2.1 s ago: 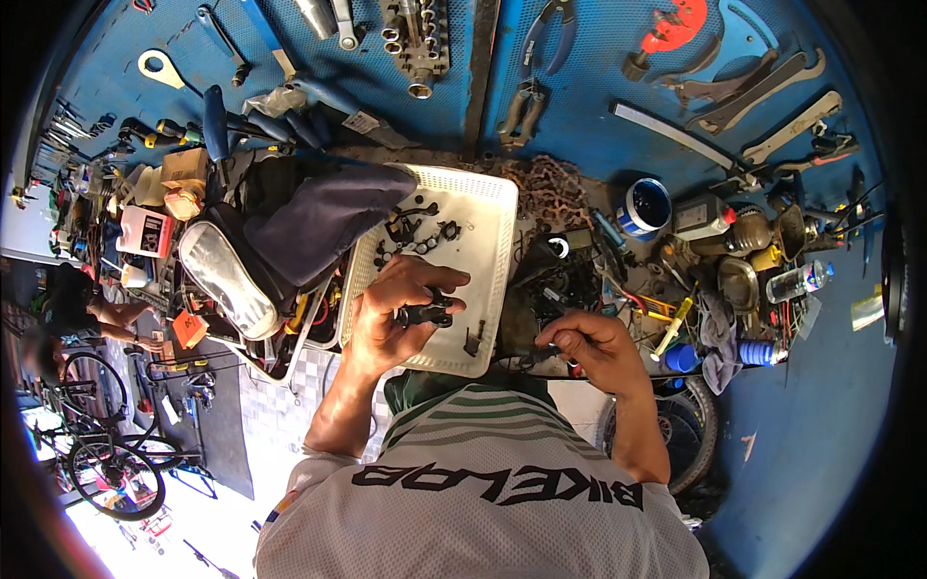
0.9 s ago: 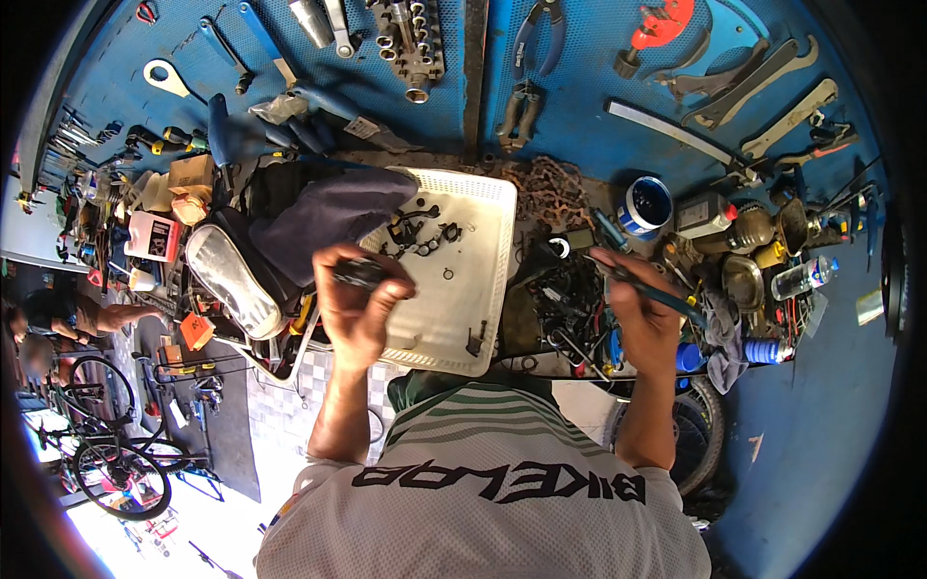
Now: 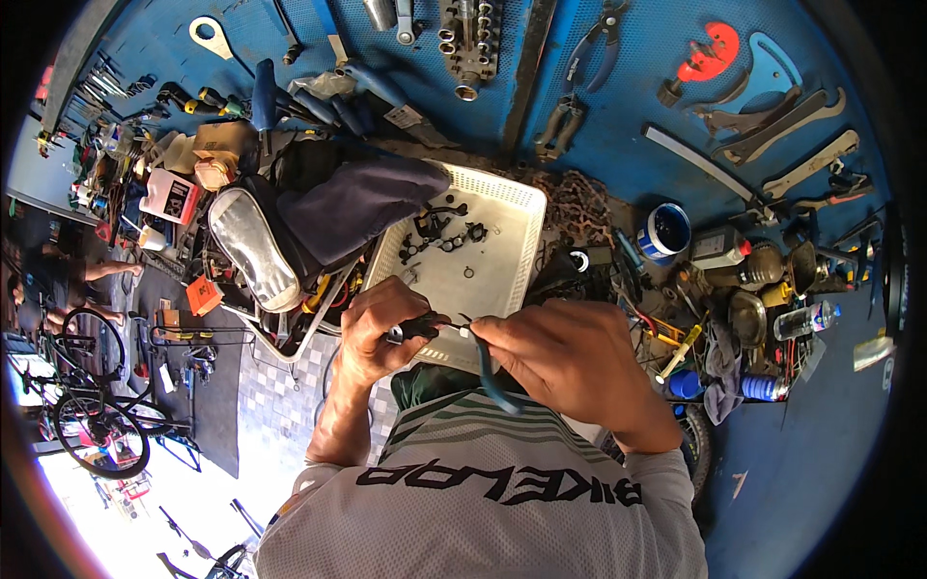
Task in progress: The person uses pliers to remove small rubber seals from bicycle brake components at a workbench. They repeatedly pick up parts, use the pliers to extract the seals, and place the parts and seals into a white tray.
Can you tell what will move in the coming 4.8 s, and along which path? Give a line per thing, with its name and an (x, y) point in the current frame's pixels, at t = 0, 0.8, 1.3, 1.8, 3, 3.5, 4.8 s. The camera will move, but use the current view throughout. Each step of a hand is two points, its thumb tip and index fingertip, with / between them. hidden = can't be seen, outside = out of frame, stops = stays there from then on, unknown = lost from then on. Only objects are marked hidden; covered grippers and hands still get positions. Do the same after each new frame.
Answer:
black brake lever body: (417, 329) (422, 341) (424, 331) (402, 336) (360, 268) (385, 276) (353, 268)
teal-handled pliers: (488, 362) (440, 370) (448, 371) (591, 283) hidden (582, 291) (582, 291)
black brake housing with clamp: (468, 236) (468, 236) (468, 236) (468, 236) (468, 236) (468, 236) (448, 246)
left hand: (437, 332)/(415, 308) (433, 339)/(419, 315) (437, 323)/(423, 308) (431, 321)/(412, 311) (367, 275)/(359, 240) (413, 290)/(414, 260) (374, 266)/(371, 246)
right hand: (494, 355)/(483, 325) (478, 367)/(477, 342) (479, 363)/(469, 342) (595, 274)/(601, 247) (551, 252)/(557, 243) (481, 258)/(481, 240) (459, 260)/(452, 238)

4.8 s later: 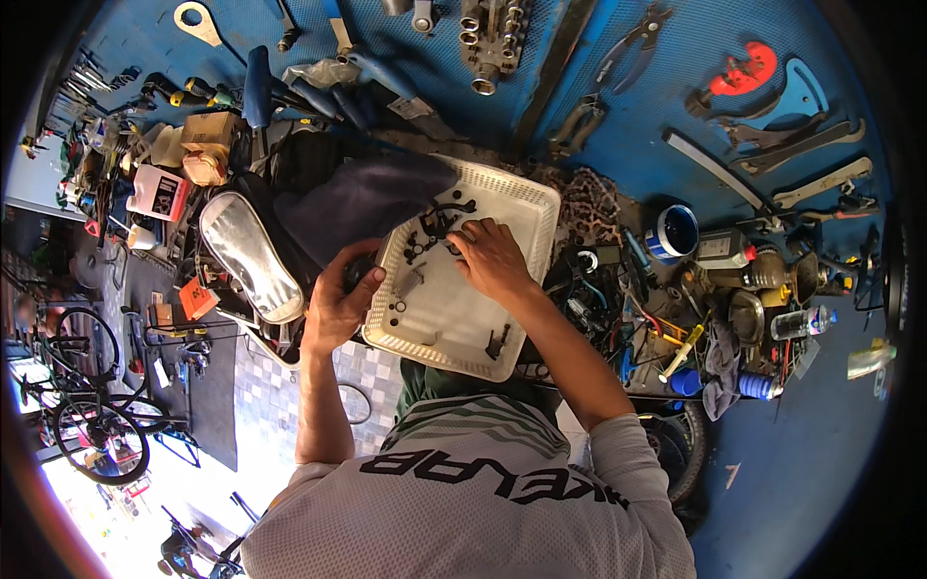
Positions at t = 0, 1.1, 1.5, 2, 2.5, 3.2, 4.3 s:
black brake lever body: (358, 272) (408, 266) (422, 270) (416, 273) (352, 261) (381, 278) (421, 280)
black brake housing with clamp: (455, 243) (463, 270) (545, 217) (555, 230) (551, 234) (477, 274) (488, 284)
left hand: (381, 270)/(376, 248) (420, 269)/(414, 256) (433, 274)/(426, 259) (428, 274)/(422, 262) (378, 253)/(378, 246) (400, 278)/(396, 262) (436, 295)/(435, 246)
right hand: (465, 257)/(458, 234) (472, 276)/(469, 259) (533, 234)/(549, 209) (542, 245)/(553, 218) (536, 246)/(550, 218) (480, 287)/(478, 276) (482, 333)/(487, 329)

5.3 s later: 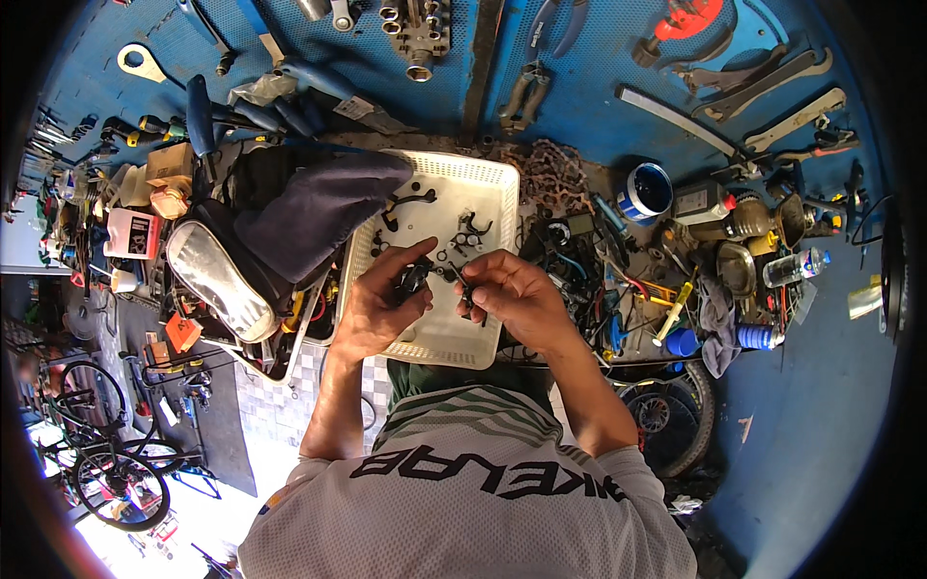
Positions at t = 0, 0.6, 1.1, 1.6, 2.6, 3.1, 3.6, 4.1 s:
black brake lever body: (411, 279) (422, 286) (436, 286) (434, 287) (406, 284) (426, 309) (432, 316) (423, 304)
small black push rod with pivot: (465, 287) (473, 286) (477, 279) (481, 273) (517, 242) (493, 284) (480, 305) (491, 284)
left hand: (428, 298)/(429, 245) (442, 306)/(448, 247) (449, 308)/(456, 259) (448, 305)/(457, 259) (428, 299)/(414, 273) (449, 329)/(442, 296) (452, 337)/(448, 304) (455, 315)/(447, 263)
right hand: (476, 296)/(466, 274) (484, 294)/(477, 271) (485, 292)/(475, 262) (493, 287)/(478, 255) (539, 251)/(534, 228) (522, 293)/(517, 276) (512, 312)/(507, 299) (519, 293)/(511, 272)

